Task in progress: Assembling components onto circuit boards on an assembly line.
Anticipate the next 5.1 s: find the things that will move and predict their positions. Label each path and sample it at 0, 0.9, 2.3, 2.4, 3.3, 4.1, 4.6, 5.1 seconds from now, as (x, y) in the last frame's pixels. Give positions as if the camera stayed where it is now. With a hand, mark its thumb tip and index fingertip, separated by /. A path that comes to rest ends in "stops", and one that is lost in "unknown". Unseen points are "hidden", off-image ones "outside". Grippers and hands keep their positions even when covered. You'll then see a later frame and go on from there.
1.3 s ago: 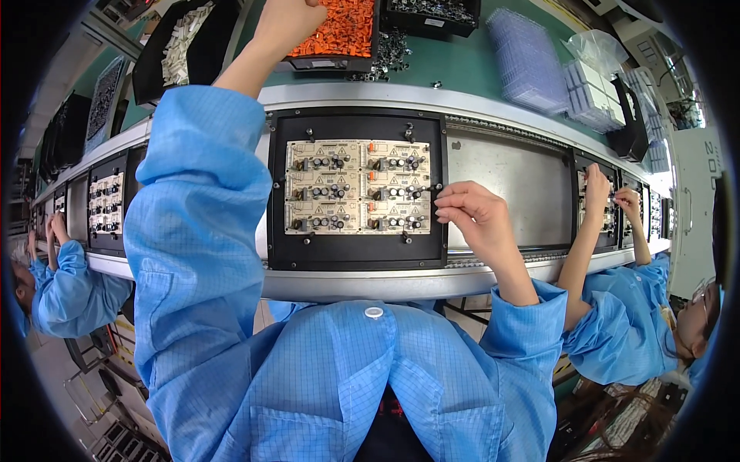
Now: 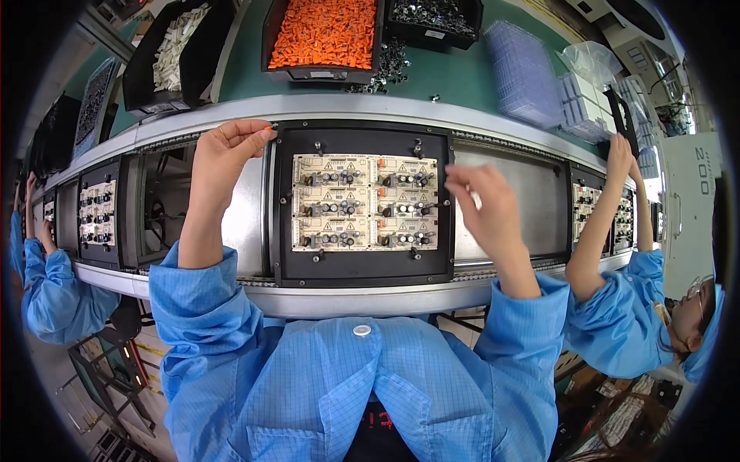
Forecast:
small orange capacitor: (274, 125) (306, 160) stops
small orange capacitor: hidden hidden hidden hidden (303, 17) (296, 189) (309, 193) (310, 193)
small black and silver component: hidden hidden hidden hidden hidden (376, 69) (409, 98) (407, 181)
left hand: (266, 133)/(267, 126) (301, 169)/(298, 162) (301, 27)/(294, 21) (301, 26)/(292, 19) (296, 21)/(296, 16) (287, 193)/(287, 189) (306, 199)/(303, 193) (306, 191)/(301, 187)
right hand: (459, 187)/(455, 169) (461, 146)/(458, 136) (375, 163)/(358, 147) (375, 161)/(359, 147) (377, 159)/(365, 147) (388, 72)/(377, 61) (416, 107)/(412, 94) (425, 180)/(422, 174)

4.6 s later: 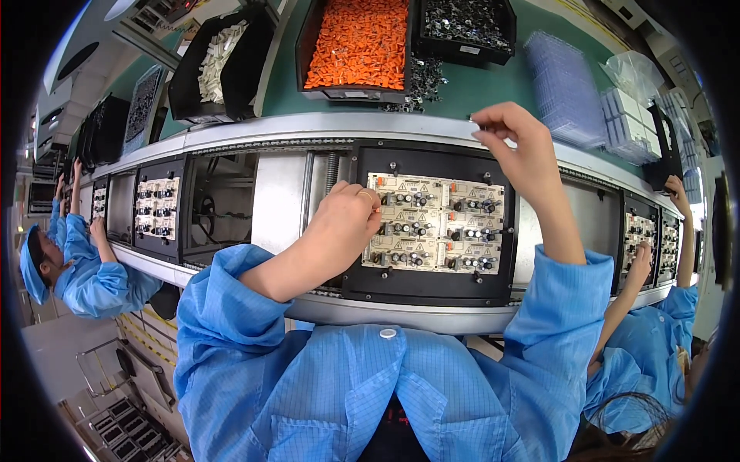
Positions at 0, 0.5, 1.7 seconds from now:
small black and silver component: (478, 125) (473, 205) (474, 204)
left hand: (376, 216)/(374, 210) (377, 208)/(372, 204) (345, 45)/(344, 41)
right hand: (485, 135)/(482, 122) (491, 207)/(489, 200) (458, 147)/(453, 129)

